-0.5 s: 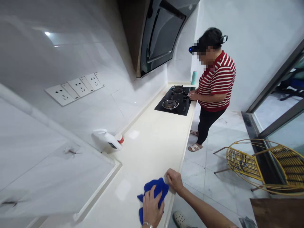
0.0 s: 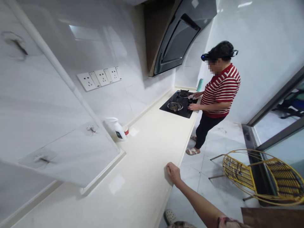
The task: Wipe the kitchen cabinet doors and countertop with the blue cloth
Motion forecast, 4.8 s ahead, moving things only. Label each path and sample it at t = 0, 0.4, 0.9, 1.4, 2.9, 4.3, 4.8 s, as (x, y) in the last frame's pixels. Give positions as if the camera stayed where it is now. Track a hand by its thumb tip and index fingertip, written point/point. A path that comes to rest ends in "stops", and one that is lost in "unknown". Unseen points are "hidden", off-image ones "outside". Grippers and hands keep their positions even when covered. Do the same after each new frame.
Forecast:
blue cloth: (150, 184) (149, 185) (148, 185) outside outside hidden outside
right hand: (169, 167)/(167, 169) (169, 167)/(167, 169) (170, 166)/(168, 168) (171, 172)/(171, 173) (154, 214)/(152, 212) outside (158, 218)/(150, 220)

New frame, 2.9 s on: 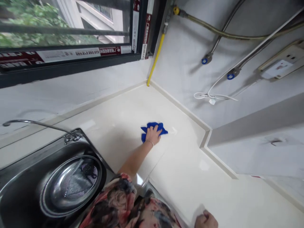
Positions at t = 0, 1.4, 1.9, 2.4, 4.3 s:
blue cloth: (153, 131) (112, 140) (138, 140) (161, 140) (157, 140)
left hand: (160, 136)/(162, 130) (118, 140)/(117, 134) unknown
right hand: (202, 214)/(202, 210) (189, 201)/(185, 194) (202, 221)/(202, 210) (207, 216)/(206, 213) (209, 221)/(206, 218)

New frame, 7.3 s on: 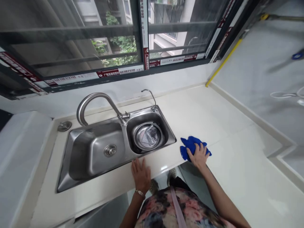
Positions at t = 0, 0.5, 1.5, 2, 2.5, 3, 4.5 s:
blue cloth: (194, 148) (184, 133) (152, 102) (170, 99) (169, 121) (142, 102) (125, 111)
left hand: (147, 167)/(144, 159) (123, 173)/(118, 168) (119, 178)/(115, 174) (121, 176)/(117, 173) (122, 176)/(117, 172) (123, 176)/(118, 172) (125, 178)/(121, 172)
right hand: (188, 149)/(195, 144) (179, 133)/(184, 128) (150, 100)/(153, 100) (167, 97)/(171, 98) (167, 119)/(169, 117) (142, 100)/(146, 98) (127, 111)/(129, 108)

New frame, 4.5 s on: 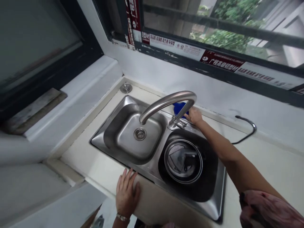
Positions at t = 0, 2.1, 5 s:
blue cloth: (182, 110) (202, 119) (184, 103)
left hand: (136, 183)/(137, 173) (111, 177)/(102, 171) unknown
right hand: (185, 113)/(190, 110) (201, 119)/(204, 116) (181, 104)/(188, 99)

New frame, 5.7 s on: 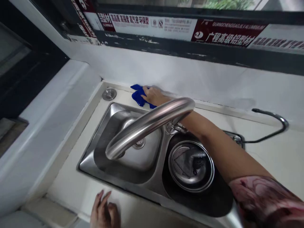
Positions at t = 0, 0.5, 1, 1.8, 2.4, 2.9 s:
blue cloth: (185, 105) (188, 109) (199, 125) outside outside (214, 226)
left hand: (111, 203)/(110, 194) (112, 199)/(110, 191) (111, 198)/(111, 189) (110, 204)/(112, 192) (113, 201)/(114, 189) (112, 202)/(113, 189)

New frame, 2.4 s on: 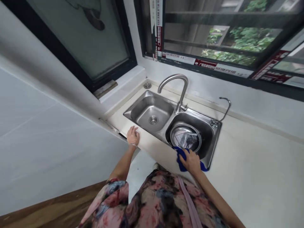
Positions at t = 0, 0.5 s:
right hand: (180, 154)/(182, 149) (185, 160)/(185, 153)

